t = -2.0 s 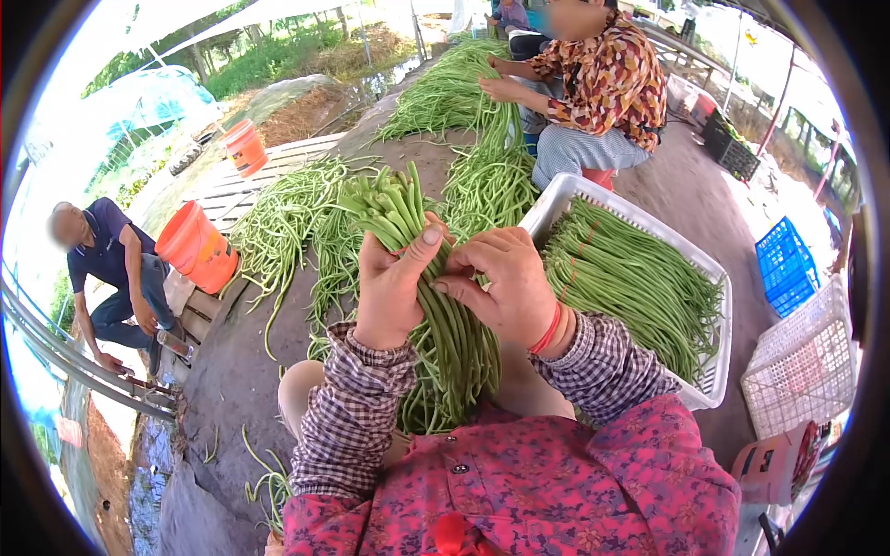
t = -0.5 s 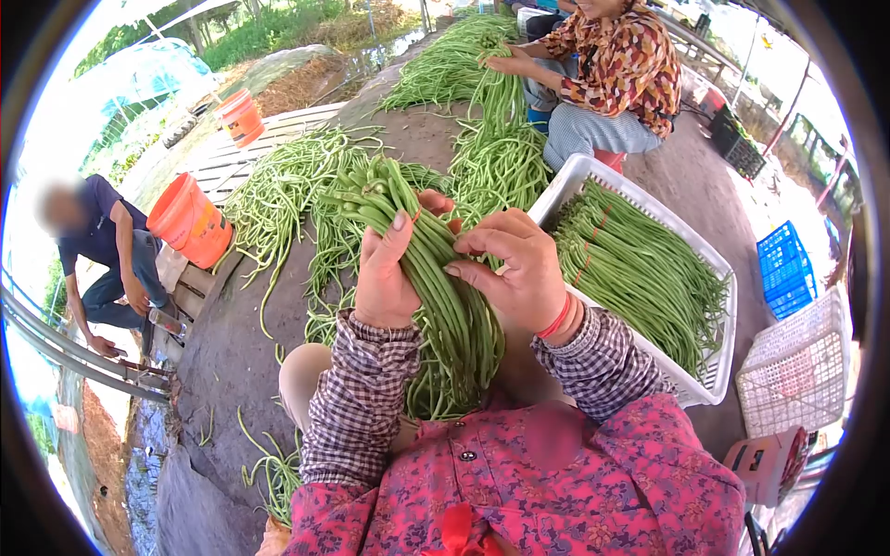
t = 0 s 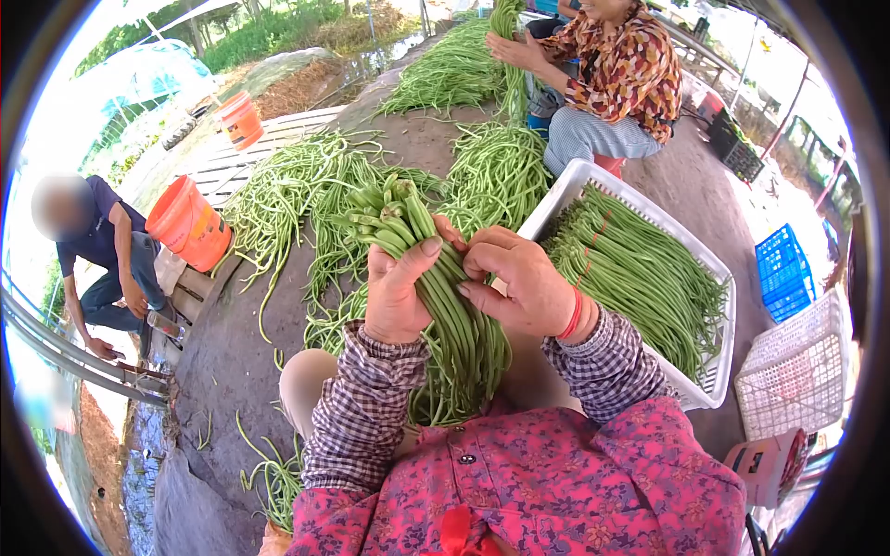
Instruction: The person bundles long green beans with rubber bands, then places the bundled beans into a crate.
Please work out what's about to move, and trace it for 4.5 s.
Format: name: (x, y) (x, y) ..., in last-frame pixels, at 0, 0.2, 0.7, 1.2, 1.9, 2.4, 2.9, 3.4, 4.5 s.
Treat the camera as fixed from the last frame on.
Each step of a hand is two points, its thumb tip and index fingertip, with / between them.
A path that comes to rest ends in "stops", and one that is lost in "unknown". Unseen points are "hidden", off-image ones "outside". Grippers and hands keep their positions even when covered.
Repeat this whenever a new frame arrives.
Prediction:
bundle of long green beans: (439, 289) (439, 287) (503, 274) (608, 215) (702, 205) (636, 268) (617, 272) (611, 273) hidden
left hand: (432, 242)/(436, 222) (429, 241)/(434, 226) (521, 305)/(487, 240) (689, 164)/(670, 112) (658, 168)/(655, 163) (599, 240)/(575, 224) (600, 250)/(596, 240) (597, 263)/(589, 245) (320, 314)/(312, 301)
right hand: (467, 293)/(476, 277) (473, 298)/(480, 268) (486, 311)/(499, 240) (514, 363)/(608, 213) (735, 258)/(724, 220) (651, 292)/(663, 261) (622, 284)/(630, 265) (619, 287)/(627, 266) (456, 172)/(460, 155)

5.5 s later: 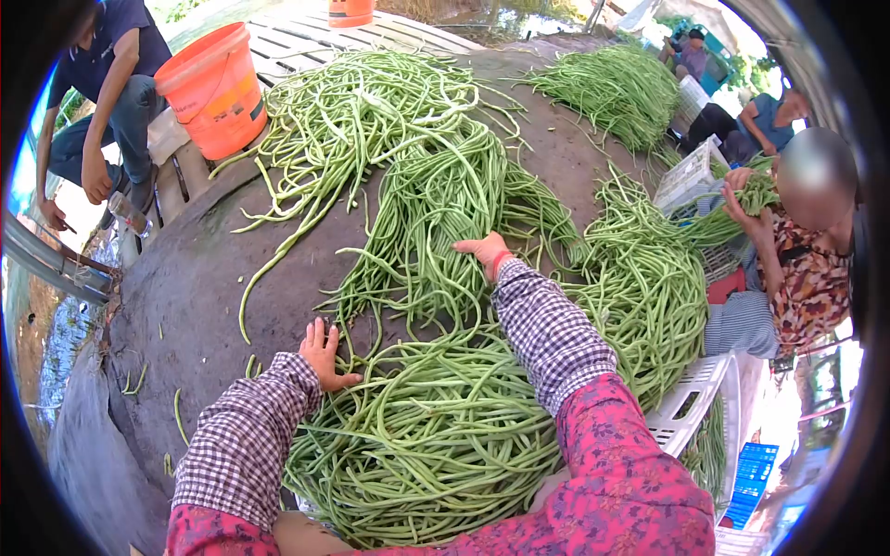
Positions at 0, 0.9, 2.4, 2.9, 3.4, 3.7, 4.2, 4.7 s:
bundle of long green beans: (452, 229) (387, 303) (503, 334) (704, 545) outside outside (687, 535) (692, 535)
left hand: (358, 381)/(330, 328) (297, 215)/(295, 207) (674, 310)/(659, 167) unknown
right hand: (454, 245)/(478, 233) (352, 455)/(366, 418) outside (796, 475)/(779, 472) outside outside/(665, 525) (728, 509)/(745, 479) (727, 515)/(702, 517)

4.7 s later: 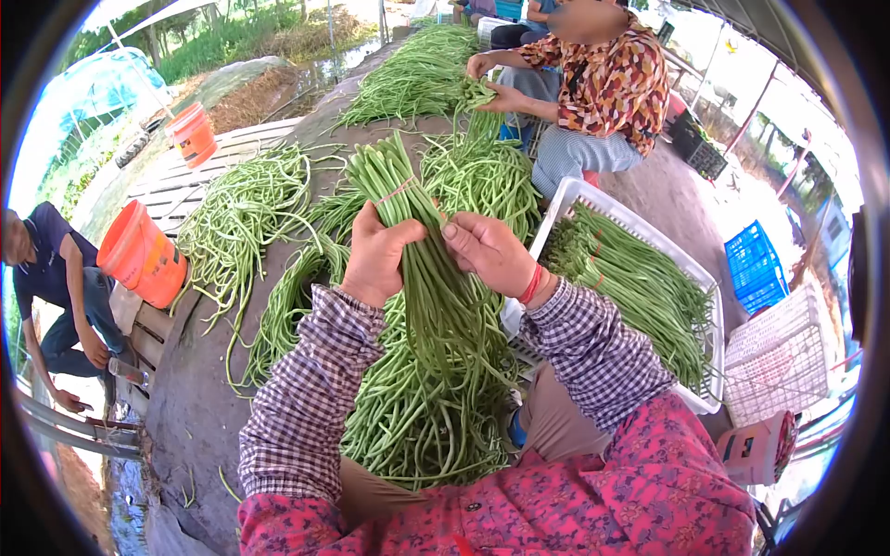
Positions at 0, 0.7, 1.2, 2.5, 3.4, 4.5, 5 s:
bundle of long green beans: (428, 257) (271, 231) (300, 210) (387, 245) (252, 239) (350, 252) (360, 237)
single long green bean: hidden (577, 240) (461, 246) (443, 235) (567, 208) (469, 263) (457, 243)
left hand: (417, 227)/(416, 190) (198, 201)/(203, 180) (250, 184)/(251, 147) (377, 190)/(366, 157) (189, 184)/(192, 179) (330, 213)/(329, 172) (329, 196)/(335, 166)
right hand: (447, 230)/(443, 248) (613, 157)/(605, 169) (449, 215)/(437, 230) (409, 212)/(394, 230) (627, 163)/(606, 171) (431, 211)/(412, 232) (403, 246)/(412, 229)

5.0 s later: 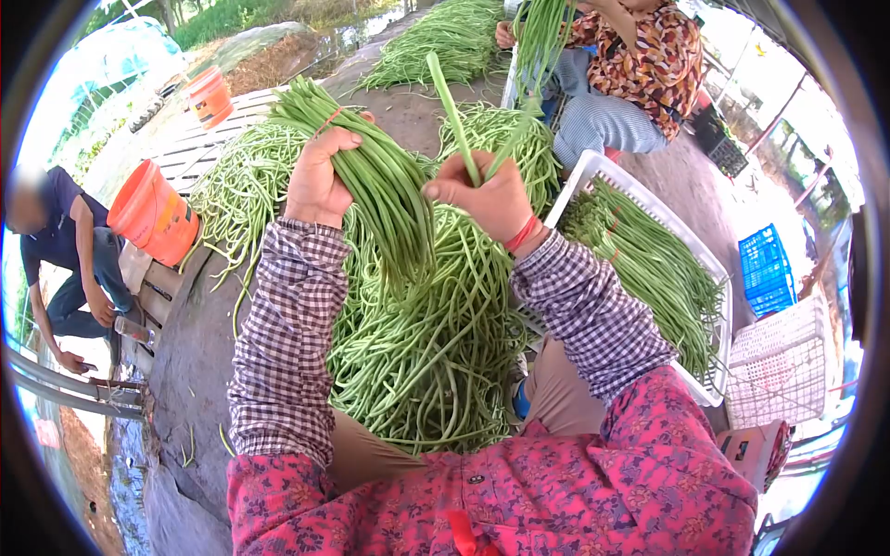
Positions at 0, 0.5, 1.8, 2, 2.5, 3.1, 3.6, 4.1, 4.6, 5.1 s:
bundle of long green beans: (381, 183) (384, 201) (405, 209) (406, 206) (412, 206) (422, 205) (406, 207) (423, 215) stops
single long green bean: (480, 195) (468, 242) hidden hidden hidden hidden hidden hidden hidden hidden
left hand: (353, 140)/(361, 113) (377, 140)/(378, 121) (401, 174)/(422, 136) (402, 164)/(416, 129) (401, 128)/(406, 134) (426, 146)/(424, 133) (368, 120)/(396, 105) (414, 159)/(418, 129) (422, 155)/(422, 134) (403, 143)/(410, 135)
right hand: (425, 193)/(435, 178) (430, 176)/(424, 211) (454, 168)/(463, 136) (439, 204)/(448, 187) (427, 207)/(436, 194) (431, 196)/(446, 167) (410, 236)/(399, 199) (433, 185)/(452, 187) (454, 204)/(455, 197) (453, 220)/(452, 212)

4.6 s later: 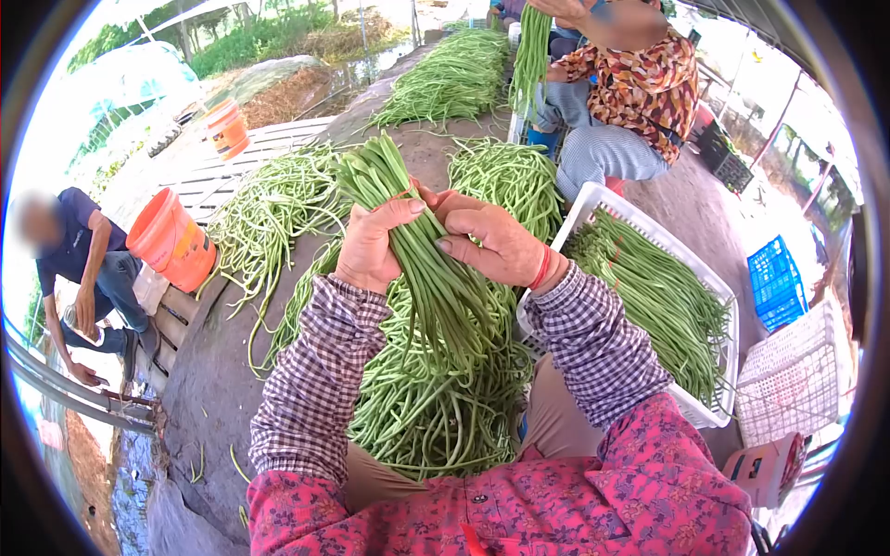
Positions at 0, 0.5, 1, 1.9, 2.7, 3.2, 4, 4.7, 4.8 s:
bundle of long green beans: (424, 253) (424, 258) (403, 263) (316, 297) (348, 308) (321, 296) (371, 303) (384, 280) (391, 274)
single long green bean: hidden hidden hidden hidden (391, 284) (464, 363) (430, 291) (454, 286) (462, 280)
left hand: (415, 204)/(415, 184) (399, 193)/(406, 185) (378, 201)/(396, 179) (273, 236)/(280, 175) (333, 260)/(335, 239) (254, 249)/(265, 227) (330, 245)/(351, 241) (329, 250)/(348, 235) (344, 259)/(354, 239)
right hand: (445, 247)/(447, 241) (445, 262)/(444, 254) (450, 261)/(419, 210) (323, 270)/(340, 238) (359, 252)/(367, 245) (448, 241)/(447, 281) (396, 244)/(390, 252) (412, 277)/(389, 264) (421, 252)/(398, 258)

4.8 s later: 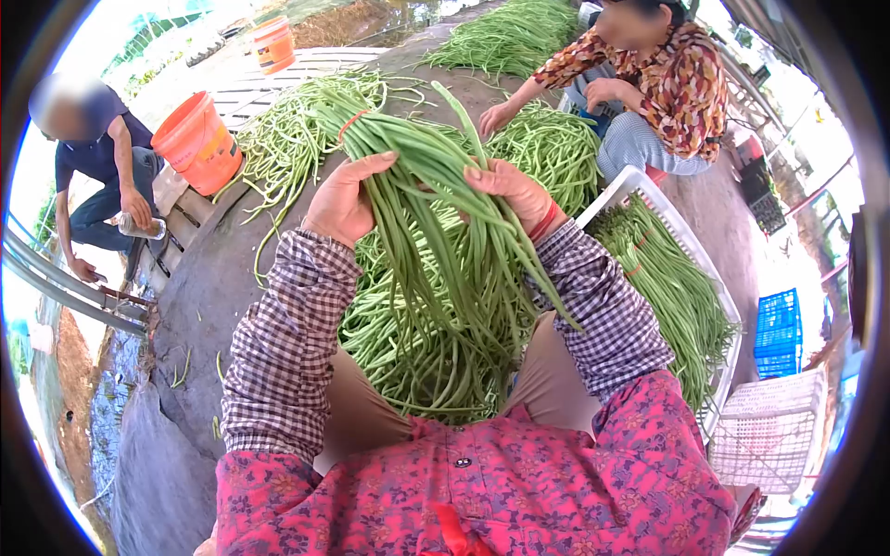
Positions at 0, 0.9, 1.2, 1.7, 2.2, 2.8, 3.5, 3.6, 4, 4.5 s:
bundle of long green beans: (431, 188) (435, 184) (439, 199) (440, 189) (371, 190) (307, 193) (386, 219) (405, 224) (436, 221) (437, 232)
single long green bean: (503, 208) (500, 209) (492, 234) (493, 211) (541, 186) (597, 102) hidden hidden hidden hidden
left hand: (387, 163)/(400, 147) (385, 154)/(396, 144) (396, 148)/(405, 145) (398, 145)/(411, 145) (298, 124)/(312, 112) (207, 147)/(216, 133) (318, 128)/(408, 143) (338, 136)/(435, 167) (456, 238)/(464, 196) (457, 233)/(472, 209)
right hand: (470, 169)/(442, 173) (471, 168)/(450, 167) (445, 204)/(431, 182) (459, 200)/(437, 181) (549, 104)/(530, 108) (677, 17)/(639, 2) (363, 154)/(339, 153) (382, 177)/(358, 130) (417, 106)/(418, 86) (428, 149)/(408, 129)

